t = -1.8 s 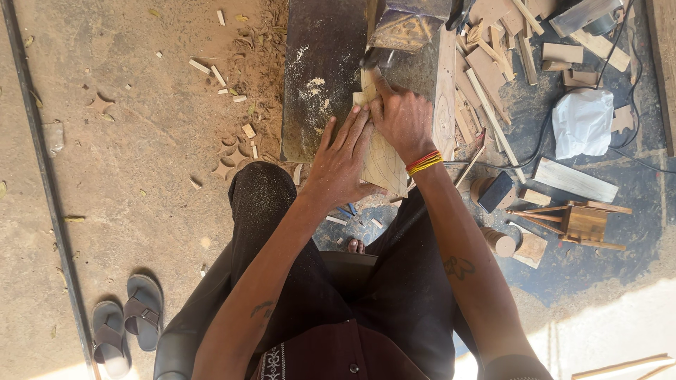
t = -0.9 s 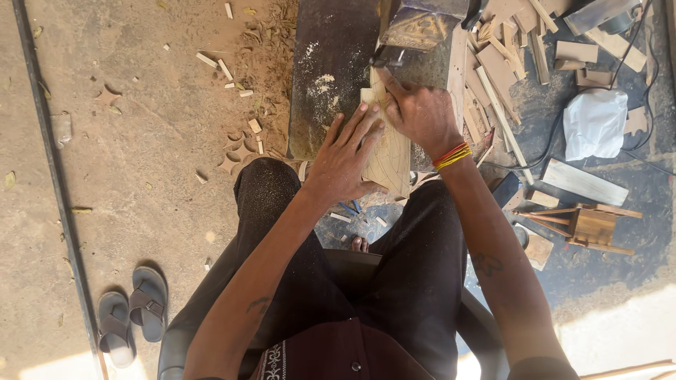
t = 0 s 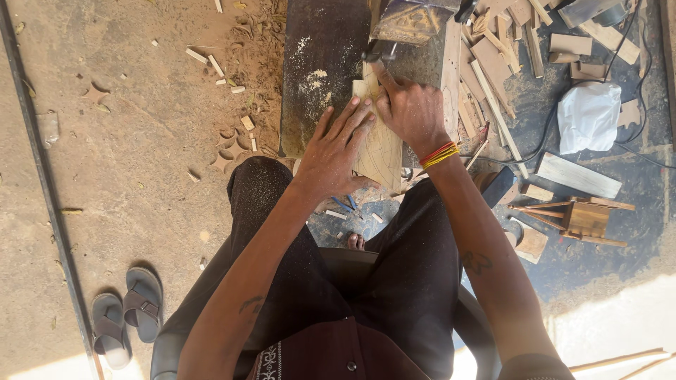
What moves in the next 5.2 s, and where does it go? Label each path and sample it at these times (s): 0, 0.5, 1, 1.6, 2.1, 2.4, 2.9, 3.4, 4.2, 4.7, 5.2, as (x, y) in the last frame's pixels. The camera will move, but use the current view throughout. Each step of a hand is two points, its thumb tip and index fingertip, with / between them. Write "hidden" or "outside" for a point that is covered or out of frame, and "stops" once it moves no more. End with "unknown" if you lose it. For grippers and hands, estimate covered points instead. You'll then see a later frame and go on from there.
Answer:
pale wooden board with notched edge: (378, 133) (377, 132) (371, 125) (366, 124) (365, 121) (364, 120) (362, 120) (357, 121) stops
left hand: (377, 193)/(372, 116) (374, 191)/(371, 114) (372, 191)/(368, 112) (367, 193)/(365, 109) (364, 190)/(364, 106) (361, 190)/(362, 106) (358, 190)/(360, 106) (356, 185)/(357, 110) (359, 184)/(355, 106) stops
right hand: (385, 94)/(378, 54) (381, 92)/(378, 59) (380, 117)/(376, 86) (377, 116)/(375, 82) (377, 114)/(375, 79) (376, 112)/(375, 79) (373, 110)/(376, 81) (372, 111)/(375, 77) (376, 113)/(377, 88) (383, 139)/(378, 106) (381, 139)/(376, 106)

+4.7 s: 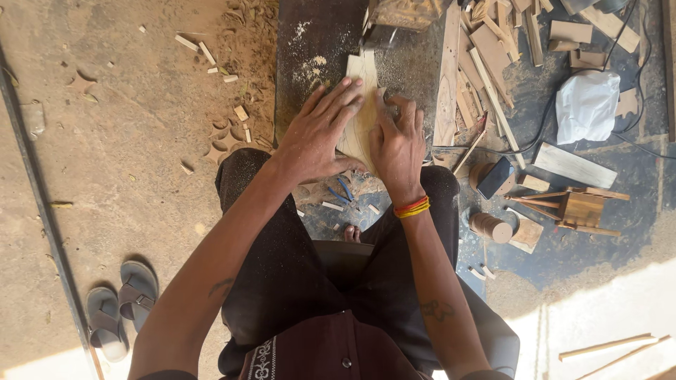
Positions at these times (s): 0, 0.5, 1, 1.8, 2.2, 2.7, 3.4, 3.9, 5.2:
pale wooden board with notched edge: (359, 111) (357, 111) (353, 112) (347, 113) (343, 113) (338, 115) (334, 117) (346, 98) (336, 110)
left hand: (365, 175)/(356, 98) (362, 174)/(355, 98) (355, 177)/(351, 99) (347, 174)/(347, 99) (341, 176)/(345, 100) (337, 177)/(341, 102) (331, 175)/(340, 101) (377, 121)/(343, 93) (362, 126)/(323, 95)
right hand: (383, 126)/(378, 92) (381, 126)/(375, 91) (375, 128)/(372, 94) (370, 128)/(368, 96) (365, 130)/(364, 98) (360, 130)/(361, 99) (354, 127)/(356, 99) (392, 90)/(391, 74) (373, 61)/(372, 49)

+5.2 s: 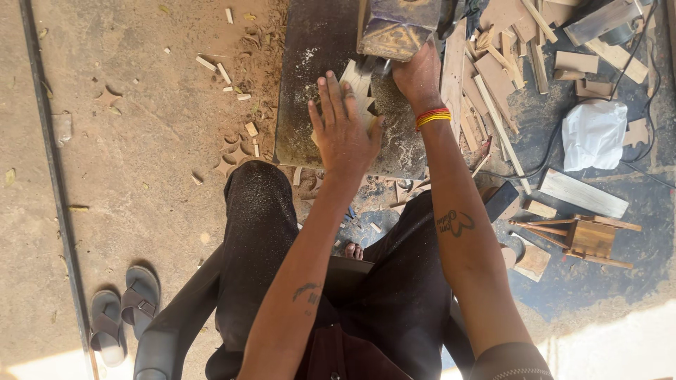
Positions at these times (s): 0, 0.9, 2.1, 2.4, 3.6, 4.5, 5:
pale wooden board with notched edge: (354, 101) (346, 105) (333, 104) (329, 104) (319, 107) (307, 108) (303, 110)
left hand: (382, 116)/(341, 82) (369, 126)/(330, 83) (348, 132)/(329, 76) (344, 136)/(331, 78) (340, 133)/(325, 81) (328, 131)/(329, 87) (325, 133)/(332, 90)
right hand: (395, 52)/(395, 39) (389, 70)/(394, 62) (379, 83)/(381, 74) (377, 88)/(381, 80) (374, 109)/(376, 104) (364, 128)/(362, 118) (363, 135)/(352, 122)

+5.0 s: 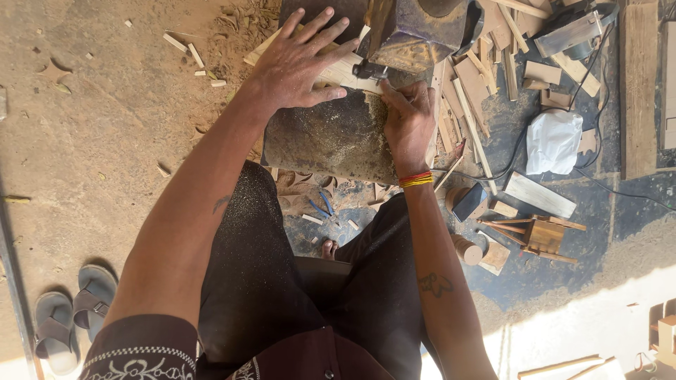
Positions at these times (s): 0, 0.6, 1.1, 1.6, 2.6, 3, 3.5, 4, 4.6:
pale wooden board with notched edge: (320, 64) (314, 70) (314, 70) (311, 73) (305, 71) (287, 99) (276, 130) (300, 154) (308, 141)
small curved wood offcut: hidden hidden hidden hidden (364, 98) (425, 196) hidden hidden hidden
left hand: (342, 96)/(355, 43) (337, 97)/(349, 48) (336, 98)/(349, 48) (334, 99)/(344, 51) (334, 97)/(336, 48) (319, 116)/(296, 67) (302, 143)/(271, 104) (318, 182)/(307, 136) (319, 161)/(320, 122)
right hand: (392, 99)/(383, 81) (385, 103)/(376, 85) (384, 104)/(375, 88) (376, 106)/(372, 92) (378, 103)/(388, 84) (423, 208)/(424, 196) (433, 251)/(443, 242) (316, 169)/(312, 153) (327, 161)/(319, 139)

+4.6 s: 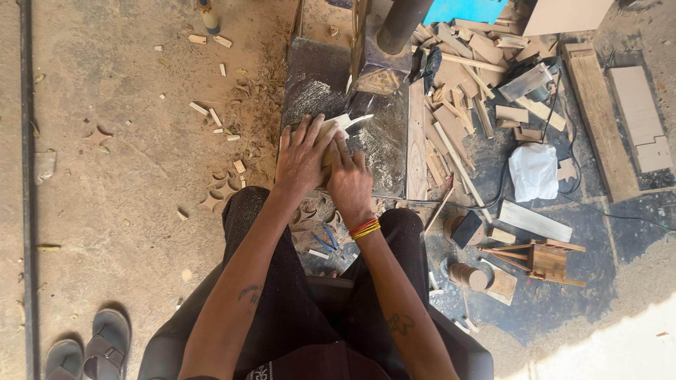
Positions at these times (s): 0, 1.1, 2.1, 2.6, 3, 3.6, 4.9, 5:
pale wooden board with notched edge: (324, 142) (324, 143) (323, 143) (324, 143) (322, 143) (323, 141) (348, 169) (348, 168)
left hand: (335, 163)/(334, 123) (334, 171)/(334, 129) (335, 170)/(333, 130) (335, 168)/(333, 129) (334, 168)/(331, 128) (333, 166)/(331, 125) (335, 173)/(331, 149) (335, 177)/(334, 149)
right hand: (342, 161)/(334, 138) (334, 168)/(332, 144) (330, 169)/(331, 143) (326, 169)/(329, 141) (321, 170)/(328, 140) (322, 165)/(328, 137) (337, 189)/(353, 163) (342, 185)/(354, 159)

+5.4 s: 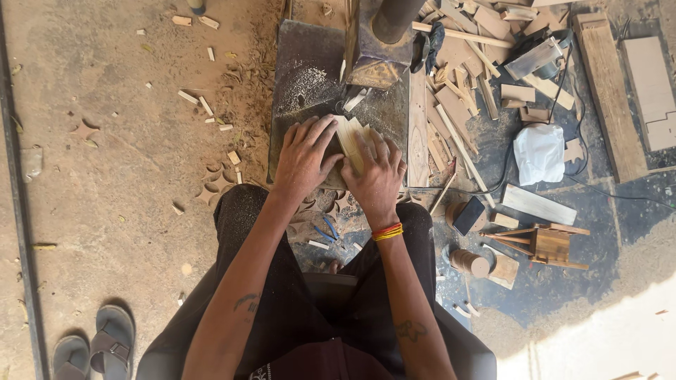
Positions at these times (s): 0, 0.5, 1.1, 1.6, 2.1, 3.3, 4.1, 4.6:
left hand: (340, 156)/(333, 121) (335, 152)/(331, 120) (340, 148)/(335, 111) (339, 150)/(334, 113) (338, 150)/(333, 114) (329, 146)/(331, 115) stops
right hand: (348, 161)/(358, 135) (347, 156)/(358, 130) (345, 145)/(359, 122) (345, 147)/(358, 123) (344, 148)/(357, 124) (342, 148)/(354, 125) stops

